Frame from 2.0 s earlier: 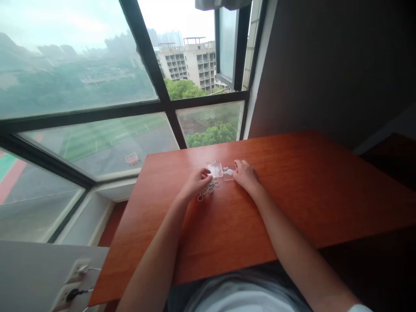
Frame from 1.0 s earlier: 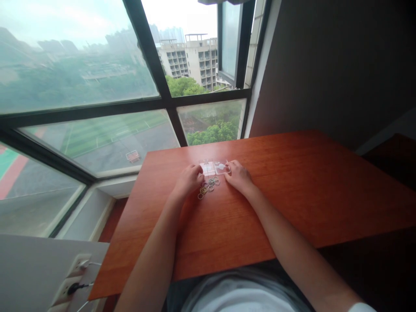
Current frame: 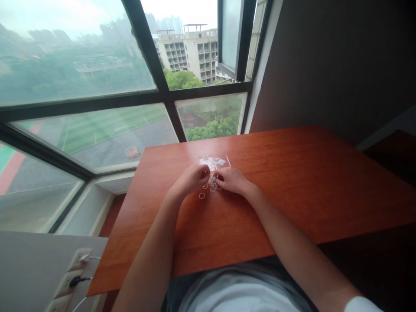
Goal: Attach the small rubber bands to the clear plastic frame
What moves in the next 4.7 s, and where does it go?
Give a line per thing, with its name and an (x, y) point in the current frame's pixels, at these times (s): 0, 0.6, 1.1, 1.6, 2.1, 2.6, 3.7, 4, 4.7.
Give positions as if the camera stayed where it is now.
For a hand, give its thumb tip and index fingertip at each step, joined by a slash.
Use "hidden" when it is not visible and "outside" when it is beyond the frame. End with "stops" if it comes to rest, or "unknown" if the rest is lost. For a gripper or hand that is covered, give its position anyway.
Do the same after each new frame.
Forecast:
small pink rubber band: hidden hidden hidden hidden hidden hidden (213, 182) (214, 182) (215, 165)
left hand: (206, 178)/(207, 179) (205, 195)/(203, 185) (202, 188)/(207, 188) (209, 178)/(211, 174) (209, 182)/(210, 182) (207, 176)/(207, 173) (205, 180)/(207, 179) (206, 180)/(207, 180) (212, 168)/(214, 167)
right hand: (216, 180)/(213, 179) (211, 182)/(208, 182) (219, 180)/(216, 179) (221, 192)/(219, 187) (219, 176)/(216, 171) (221, 174)/(218, 171) (215, 185)/(213, 185) (216, 184)/(214, 185) (218, 167)/(216, 167)

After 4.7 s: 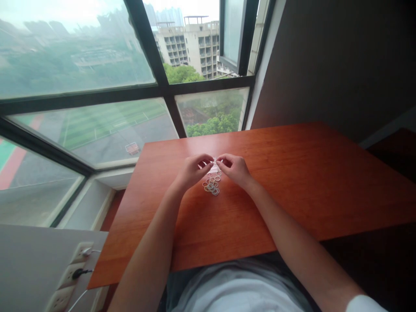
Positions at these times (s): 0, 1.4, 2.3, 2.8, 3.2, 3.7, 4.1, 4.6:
small pink rubber band: hidden hidden hidden (218, 178) (217, 175) (218, 163) (216, 163) (209, 159)
left hand: (212, 164)/(214, 163) (200, 161)/(200, 161) (205, 166)/(207, 164) (205, 166)/(207, 165) (204, 165)/(206, 164) (206, 165)/(209, 163) (213, 167)/(217, 166) (199, 158)/(199, 158)
right hand: (218, 163)/(217, 163) (223, 165)/(221, 164) (219, 181)/(219, 182) (222, 178)/(218, 180) (220, 177)/(218, 177) (221, 167)/(219, 166) stops

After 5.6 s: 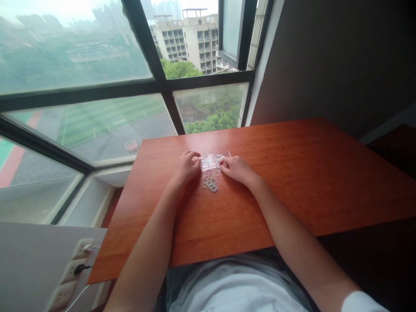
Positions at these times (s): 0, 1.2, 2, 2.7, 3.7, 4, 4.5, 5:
small pink rubber band: hidden (218, 175) (217, 164) (216, 162) (209, 159) hidden hidden hidden
left hand: (200, 160)/(201, 158) (200, 163)/(202, 162) (202, 159)/(204, 158) (212, 165)/(215, 165) (198, 159)/(201, 156) stops
right hand: (223, 167)/(221, 166) (221, 177)/(219, 178) (219, 166)/(218, 167) (218, 165)/(217, 164) (219, 165)/(218, 166) (212, 178)/(210, 178) (219, 174)/(216, 174) (220, 175)/(216, 175)

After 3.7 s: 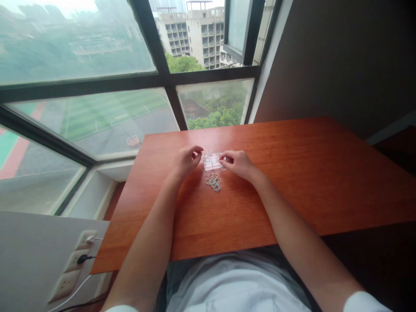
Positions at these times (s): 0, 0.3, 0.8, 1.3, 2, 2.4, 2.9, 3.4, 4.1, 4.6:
small pale rubber band: hidden hidden hidden (219, 170) (219, 159) (220, 156) (219, 158) (217, 157) (217, 156) (212, 156)
left hand: (200, 155)/(203, 152) (200, 155)/(203, 152) (200, 155)/(204, 153) (201, 155)/(204, 153) (201, 155)/(204, 153) (207, 155)/(208, 154) (216, 162)/(217, 162) (211, 160)/(213, 161) (211, 159)/(212, 160) (203, 155)/(204, 155)
right hand: (222, 162)/(221, 162) (215, 175)/(212, 175) (221, 171)/(218, 171) (222, 171)/(219, 172) (222, 163)/(220, 163) stops

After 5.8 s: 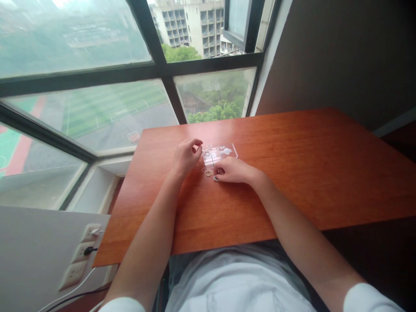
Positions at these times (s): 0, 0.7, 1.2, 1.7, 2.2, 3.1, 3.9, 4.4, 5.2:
small pale rubber band: hidden (216, 171) (216, 169) (222, 146) (219, 149) (211, 147) hidden hidden hidden
small white rubber band: hidden hidden hidden (217, 175) (217, 175) (217, 175) (217, 175) (215, 175) (217, 151)
left hand: (200, 148)/(203, 145) (200, 149)/(203, 146) (200, 149)/(203, 146) (205, 148)/(206, 147) (218, 153)/(219, 154) (200, 147)/(201, 147) (196, 146)/(198, 145) (197, 147)/(200, 145) (206, 147)/(207, 147)
right hand: (219, 177)/(217, 178) (217, 172)/(214, 172) (218, 170)/(217, 172) (223, 148)/(223, 149) (221, 151)/(221, 151) (222, 149)/(221, 150) (218, 174)/(214, 173) (219, 176)/(216, 178) (220, 153)/(217, 153)

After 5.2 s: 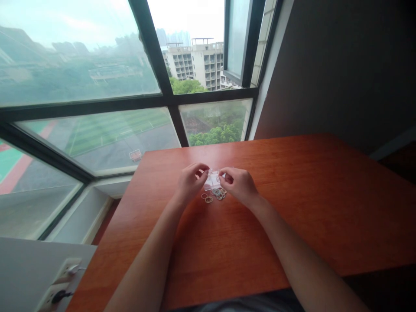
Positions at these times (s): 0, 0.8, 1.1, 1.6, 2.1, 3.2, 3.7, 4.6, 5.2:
small white rubber band: (219, 177) (221, 174) (220, 174) (212, 171) (214, 173) hidden hidden hidden hidden
small yellow rubber band: hidden hidden hidden (224, 191) (224, 191) (224, 191) (224, 193) (223, 197) (220, 174)
left hand: (208, 172)/(209, 172) (222, 175)/(222, 178) (222, 176)/(222, 178) (203, 168)/(203, 169) (203, 172)/(204, 170) (201, 171)/(203, 170) (202, 172)/(204, 171) (208, 181)/(209, 171) (216, 175)/(217, 175)
right hand: (222, 178)/(219, 178) (223, 174)/(222, 174) (223, 175)/(221, 175) (223, 176)/(221, 175) (226, 175)/(225, 174) (230, 190)/(224, 193) (225, 194)/(222, 195) (227, 194)/(227, 196) (225, 176)/(225, 176)

